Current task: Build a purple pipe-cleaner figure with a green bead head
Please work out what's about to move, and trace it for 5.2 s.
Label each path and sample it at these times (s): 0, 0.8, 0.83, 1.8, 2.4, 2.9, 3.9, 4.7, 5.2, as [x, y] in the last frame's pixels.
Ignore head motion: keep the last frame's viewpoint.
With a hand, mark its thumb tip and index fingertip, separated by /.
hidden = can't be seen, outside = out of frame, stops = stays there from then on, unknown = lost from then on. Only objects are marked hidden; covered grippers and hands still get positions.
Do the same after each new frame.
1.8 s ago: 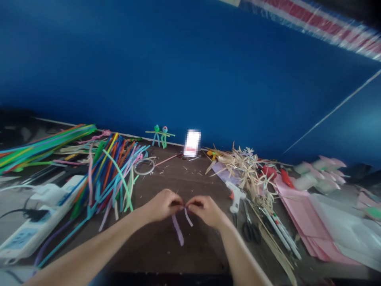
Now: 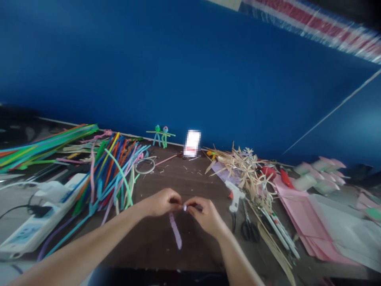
purple pipe-cleaner figure with green head: [173, 216] [177, 214] [178, 213] [176, 215] [178, 214] [182, 214] [186, 207] [177, 215] [177, 216]
left hand: [183, 208]/[181, 213] [183, 204]/[181, 208] [183, 204]/[181, 208] [185, 208]/[181, 211] [184, 206]/[182, 209] [186, 204]/[196, 195] [189, 201]/[193, 201] [191, 198]/[189, 206] [194, 199]/[191, 207]
right hand: [189, 205]/[184, 208] [191, 207]/[191, 209] [190, 207]/[190, 212] [190, 204]/[188, 214] [187, 209]/[187, 210] [191, 204]/[188, 206] [199, 199]/[196, 199] [194, 200]/[191, 198] [192, 202]/[192, 200]

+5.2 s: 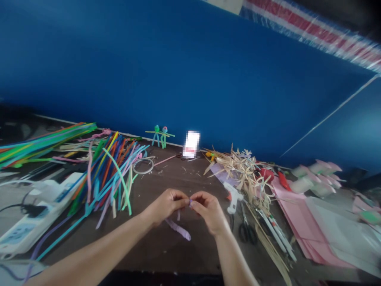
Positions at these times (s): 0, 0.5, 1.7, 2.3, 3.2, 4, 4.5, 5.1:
purple pipe-cleaner figure with green head: [175, 218] [176, 220] [180, 223] [181, 224] [189, 208] [188, 210] [179, 212] [181, 217]
left hand: [192, 200]/[189, 209] [193, 200]/[191, 211] [194, 204]/[197, 209] [196, 204]/[196, 214] [187, 201]/[193, 199] [187, 198]/[189, 201] [188, 208]/[187, 211] [187, 205]/[187, 208]
right hand: [190, 203]/[191, 201] [192, 200]/[192, 201] [196, 197]/[195, 200] [194, 200]/[194, 203] [202, 195]/[201, 195] [189, 204]/[192, 203] [192, 210]/[189, 208] [190, 208]/[188, 208]

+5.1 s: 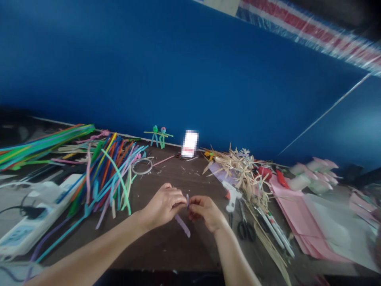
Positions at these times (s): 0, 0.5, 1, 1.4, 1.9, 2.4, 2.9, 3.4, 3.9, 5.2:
purple pipe-cleaner figure with green head: [180, 216] [178, 212] [180, 215] [180, 212] [180, 214] [178, 215] [174, 214] [178, 213] [177, 213] [172, 212]
left hand: [186, 204]/[186, 207] [186, 203]/[184, 208] [186, 203]/[185, 207] [186, 200]/[184, 204] [186, 202]/[185, 205] [183, 203]/[180, 209] [183, 203]/[182, 204] [182, 203]/[184, 207] [184, 201]/[183, 203] [180, 201]/[180, 203]
right hand: [188, 207]/[187, 207] [193, 206]/[184, 206] [189, 211]/[192, 213] [193, 205]/[193, 210] [191, 205]/[189, 205] [187, 202]/[190, 215] [189, 206]/[188, 209] [188, 203]/[189, 211] [189, 204]/[187, 205] [188, 206]/[187, 207]

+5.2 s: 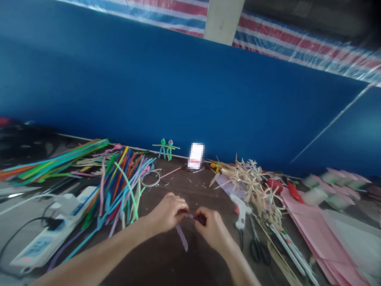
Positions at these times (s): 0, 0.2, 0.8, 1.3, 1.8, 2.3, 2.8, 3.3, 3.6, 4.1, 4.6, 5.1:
purple pipe-cleaner figure with green head: [180, 226] [180, 228] [184, 224] [185, 226] [183, 225] [184, 227] [181, 228] [179, 232] [186, 220] [186, 216] [187, 216] [184, 213]
left hand: [188, 215]/[188, 217] [186, 217]/[190, 217] [192, 210]/[191, 213] [193, 213]/[190, 217] [190, 212]/[189, 217] [190, 215]/[192, 220] [190, 215]/[189, 219] [190, 219]/[188, 224] [187, 212]/[189, 212] [174, 199]/[175, 195] [184, 215]/[182, 219] [159, 181]/[158, 187]
right hand: [196, 220]/[195, 221] [199, 221]/[196, 223] [196, 218]/[199, 224] [197, 216]/[195, 216] [199, 209]/[196, 222] [195, 220]/[197, 226] [196, 214]/[194, 229] [193, 225]/[195, 233] [202, 204]/[195, 210] [196, 206]/[195, 206] [192, 210]/[192, 209] [199, 204]/[195, 203]

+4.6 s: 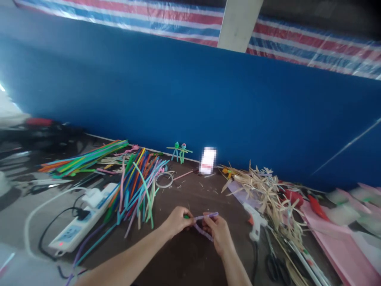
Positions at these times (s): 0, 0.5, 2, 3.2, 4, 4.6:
purple pipe-cleaner figure with green head: [198, 221] [195, 217] [194, 217] [204, 234] [203, 218] [201, 226]
long purple pipe cleaner: [138, 206] [138, 206] [137, 199] [196, 235] [228, 264] [217, 230]
left hand: [196, 220]/[194, 223] [173, 184]/[172, 189] [155, 181]/[154, 184] [215, 225]/[211, 224] [206, 214]/[208, 214] [207, 219]/[206, 224]
right hand: [204, 215]/[203, 214] [211, 209]/[207, 209] [210, 224]/[208, 225] [233, 205]/[228, 197] [213, 223]/[213, 225] [209, 217]/[210, 218]

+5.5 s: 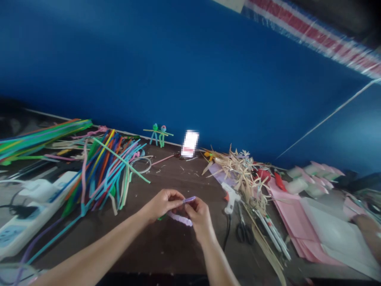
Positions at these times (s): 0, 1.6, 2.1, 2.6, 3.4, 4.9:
purple pipe-cleaner figure with green head: [178, 210] [117, 148] [159, 177] [171, 188] [171, 191] [169, 186]
long purple pipe cleaner: [190, 212] [137, 202] [153, 216] [166, 217] stops
white hot glue gun: [232, 195] [226, 191] [213, 192] [201, 190] [205, 190] [225, 194]
left hand: [186, 203]/[186, 202] [122, 137]/[120, 138] [166, 170]/[166, 169] [175, 179]/[176, 180] [174, 181]/[176, 182] [174, 179]/[174, 179]
right hand: [183, 205]/[183, 205] [223, 202]/[225, 198] [213, 204]/[214, 193] [202, 208]/[205, 196] [206, 206]/[208, 194] [231, 194]/[233, 192]

